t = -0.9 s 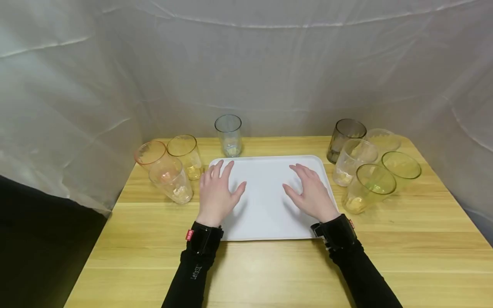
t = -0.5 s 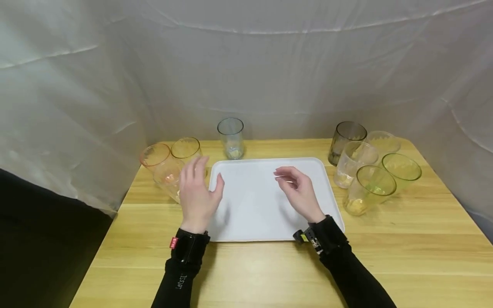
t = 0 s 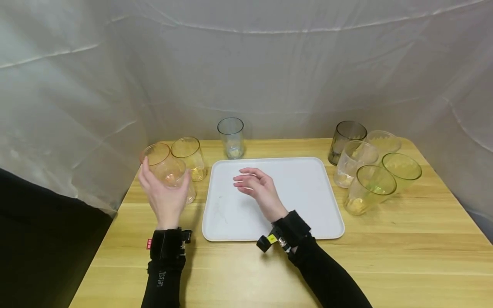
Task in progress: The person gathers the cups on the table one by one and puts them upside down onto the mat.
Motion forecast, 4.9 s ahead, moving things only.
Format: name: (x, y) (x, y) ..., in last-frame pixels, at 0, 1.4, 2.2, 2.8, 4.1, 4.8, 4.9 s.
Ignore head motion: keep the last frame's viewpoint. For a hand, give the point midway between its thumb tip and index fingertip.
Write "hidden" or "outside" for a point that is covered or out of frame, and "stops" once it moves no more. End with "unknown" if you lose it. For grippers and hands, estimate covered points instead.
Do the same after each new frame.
clear plastic cup: (176, 181) (180, 183) (227, 166) (256, 169) (277, 174) (276, 182) (276, 182)
left hand: (166, 163) (182, 179) (230, 163) (253, 164) (260, 178) (264, 184) (265, 184)
right hand: (239, 176) (231, 187) (261, 178) (270, 172) (287, 170) (282, 177) (282, 177)

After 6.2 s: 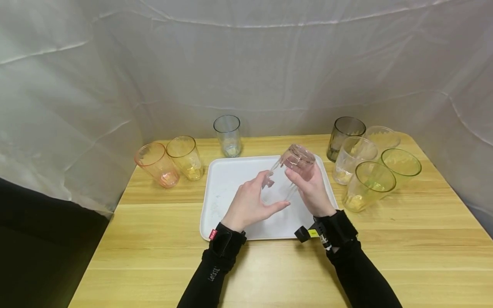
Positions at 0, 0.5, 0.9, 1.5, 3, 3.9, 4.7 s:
clear plastic cup: (287, 177) (286, 178) (287, 179) (300, 175) (308, 152) (306, 155) (307, 156)
left hand: (277, 188) (279, 192) (278, 192) (263, 180) stops
right hand: (287, 160) (285, 161) (286, 161) (296, 156) (305, 136) (302, 142) (304, 145)

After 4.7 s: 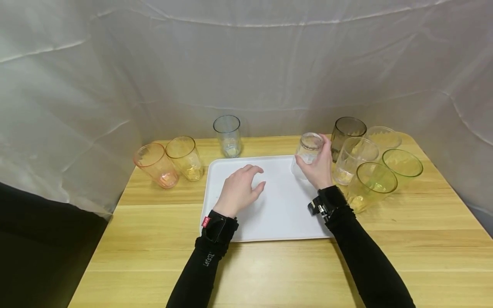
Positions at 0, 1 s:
left hand: (261, 178) (219, 161)
right hand: (305, 146) (281, 160)

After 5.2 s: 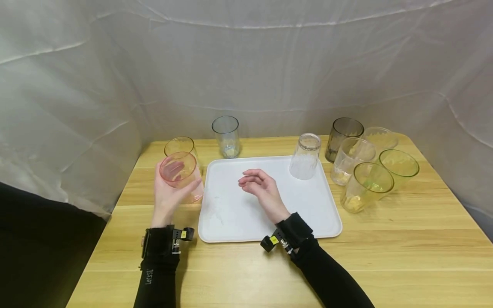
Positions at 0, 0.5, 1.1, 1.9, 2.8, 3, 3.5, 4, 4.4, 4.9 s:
pink translucent cup: (183, 177) (214, 166) (233, 168) (251, 172) (257, 170) (259, 170) (262, 178) (263, 187) stops
left hand: (183, 169) (216, 158) (233, 159) (250, 163) (251, 161) (246, 160) (252, 173) (259, 185) (259, 189) (256, 188)
right hand: (243, 179) (256, 175) (259, 178) (252, 186) (259, 182) (263, 181) (273, 182) (274, 187) (275, 188) (271, 187)

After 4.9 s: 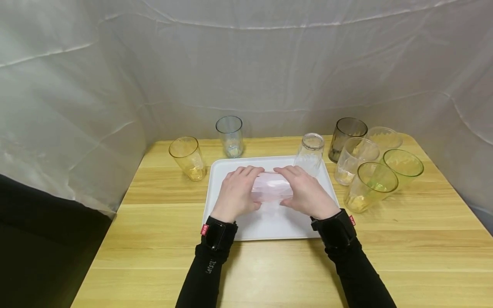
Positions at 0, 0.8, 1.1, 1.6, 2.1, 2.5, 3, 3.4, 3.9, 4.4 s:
pink translucent cup: (270, 187) (270, 170) (276, 174) (283, 181) (282, 181) (278, 182) (268, 167) (265, 158) stops
left hand: (259, 187) (263, 182) (271, 186) (277, 192) (275, 192) (256, 175) (231, 166) stops
right hand: (275, 187) (282, 157) (282, 158) (280, 163) (279, 164) (274, 163) (259, 151) (257, 143) (261, 144) (261, 148)

